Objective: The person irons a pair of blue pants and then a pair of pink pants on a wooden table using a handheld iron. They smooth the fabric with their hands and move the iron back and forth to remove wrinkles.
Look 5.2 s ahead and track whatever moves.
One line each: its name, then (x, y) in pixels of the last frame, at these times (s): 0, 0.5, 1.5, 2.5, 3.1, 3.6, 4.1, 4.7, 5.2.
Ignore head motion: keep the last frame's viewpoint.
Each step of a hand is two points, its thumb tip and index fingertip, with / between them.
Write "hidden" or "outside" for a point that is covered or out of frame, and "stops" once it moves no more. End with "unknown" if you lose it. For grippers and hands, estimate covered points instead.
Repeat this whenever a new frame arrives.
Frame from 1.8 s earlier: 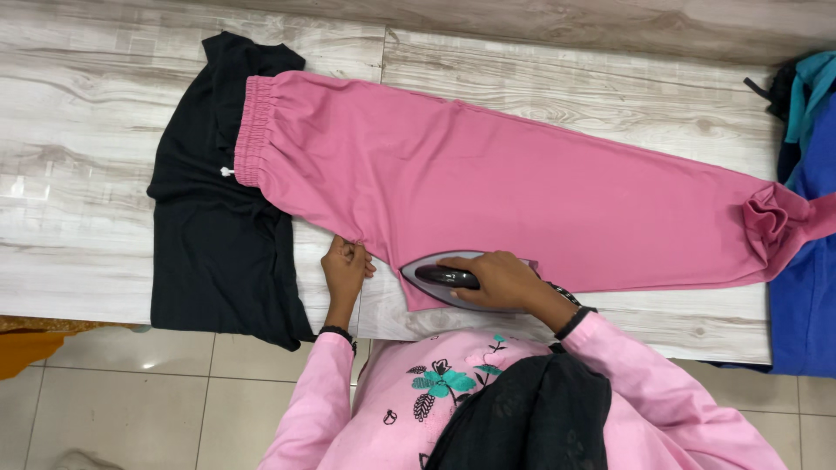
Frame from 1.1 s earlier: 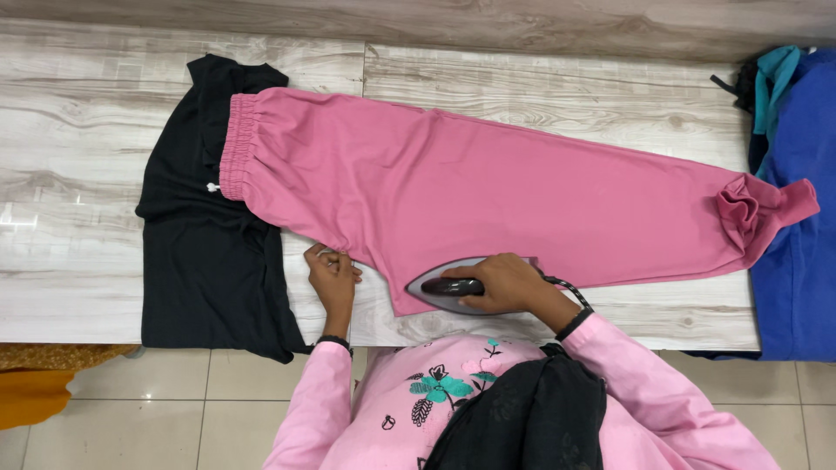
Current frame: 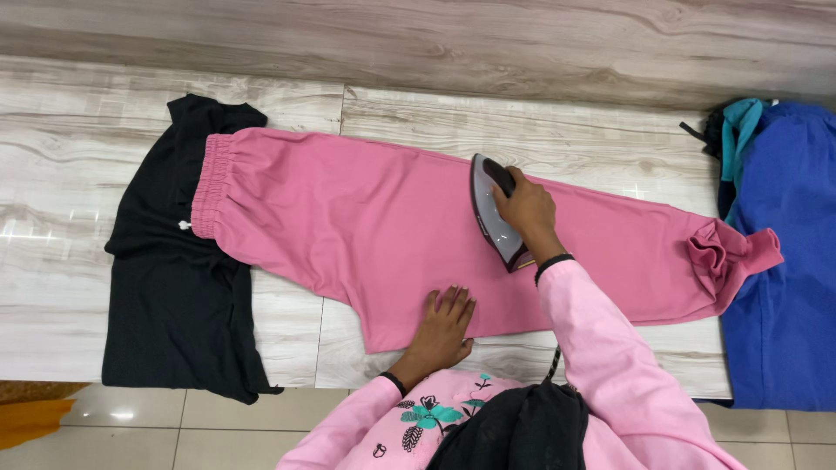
grey and black clothes iron: (500, 213) (647, 255) (515, 277) (469, 241) (463, 260) (397, 278) (385, 279) (372, 267) (386, 236)
pink jogger pants: (457, 242) (463, 225) (556, 244) (536, 253) (531, 250) (506, 257) (497, 253) (498, 257) (499, 262)
left hand: (470, 342)/(471, 299) (509, 296)/(528, 267) (351, 256)/(318, 253) (323, 258)/(313, 249) (324, 257)/(317, 254) (310, 263)/(288, 258) (298, 263)/(283, 256) (294, 263)/(279, 254) (308, 229)/(267, 219)
right hand: (493, 190)/(509, 169) (647, 231)/(659, 217) (506, 261)/(520, 239) (461, 225)/(471, 207) (450, 246)/(461, 225) (389, 281)/(391, 250) (384, 292)/(379, 261) (364, 276)/(363, 244) (380, 233)/(391, 203)

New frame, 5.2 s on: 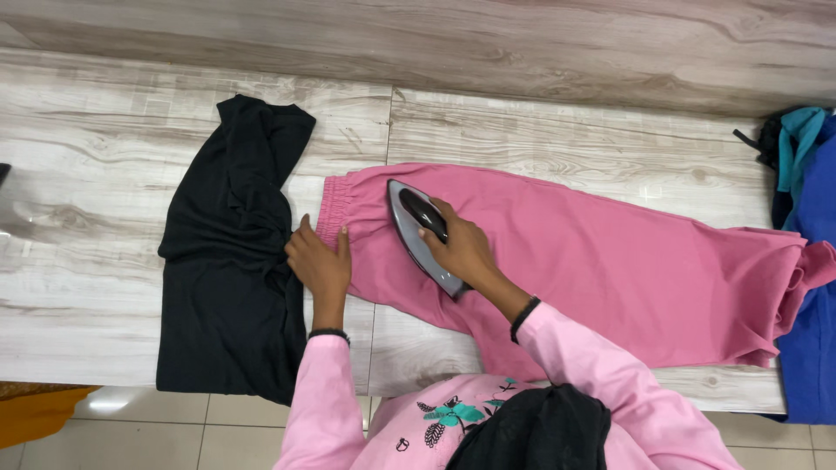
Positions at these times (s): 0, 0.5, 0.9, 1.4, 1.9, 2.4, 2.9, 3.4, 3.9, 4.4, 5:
grey and black clothes iron: (426, 236) (431, 217) (473, 221) (444, 206) (520, 219) (458, 283) (495, 296) (499, 282) (545, 237) (611, 313) (650, 321)
pink jogger pants: (542, 264) (546, 261) (548, 260) (548, 260) (543, 261) (545, 257) (534, 267) (471, 260) stops
left hand: (345, 229)/(305, 218) (347, 222)/(314, 217) (348, 220)/(315, 216) (348, 220)/(315, 213) (341, 219)/(309, 213) (352, 250)/(307, 238) (334, 244)/(294, 234) (361, 228)/(348, 199) (402, 242)/(398, 214) (396, 237)/(394, 210) (547, 281)/(537, 245)
right hand: (421, 234)/(430, 203) (421, 202)/(427, 172) (465, 204)/(476, 175) (435, 188)/(444, 159) (516, 197)/(530, 172) (451, 293)/(432, 260) (489, 287)/(489, 253) (491, 282)/(494, 247) (538, 217)/(550, 191) (609, 299)/(623, 270) (644, 308)/(655, 274)

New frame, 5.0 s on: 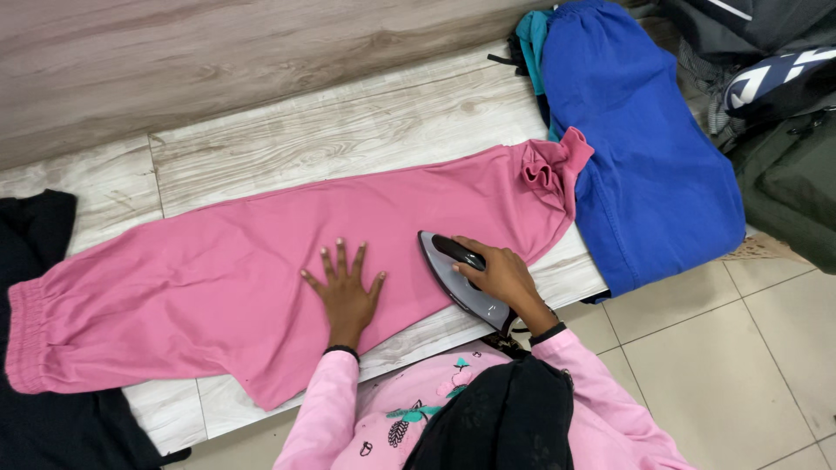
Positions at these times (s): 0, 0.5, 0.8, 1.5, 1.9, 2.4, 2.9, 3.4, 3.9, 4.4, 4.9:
grey and black clothes iron: (464, 278) (459, 250) (503, 226) (577, 257) (501, 240) (373, 278) (341, 225) (390, 216) (439, 207) (487, 204) (508, 213)
pink jogger pants: (313, 272) (305, 274) (305, 264) (302, 280) (299, 270) (272, 287) stops
left hand: (384, 274)/(362, 244) (327, 281)/(302, 253) (318, 274)/(294, 250) (499, 186)/(497, 175) (182, 264)/(184, 254) (317, 268)/(301, 242) (324, 283)/(307, 255) (324, 283)/(308, 254) stops
right hand: (453, 269)/(454, 233) (452, 243)/(445, 212) (495, 211)/(497, 184) (577, 245)/(589, 220) (497, 232)/(507, 202) (362, 269)/(365, 236) (325, 203)/(330, 175) (375, 193)/(385, 167) (428, 182)/(441, 161) (483, 179)/(498, 159) (503, 186)/(518, 167)

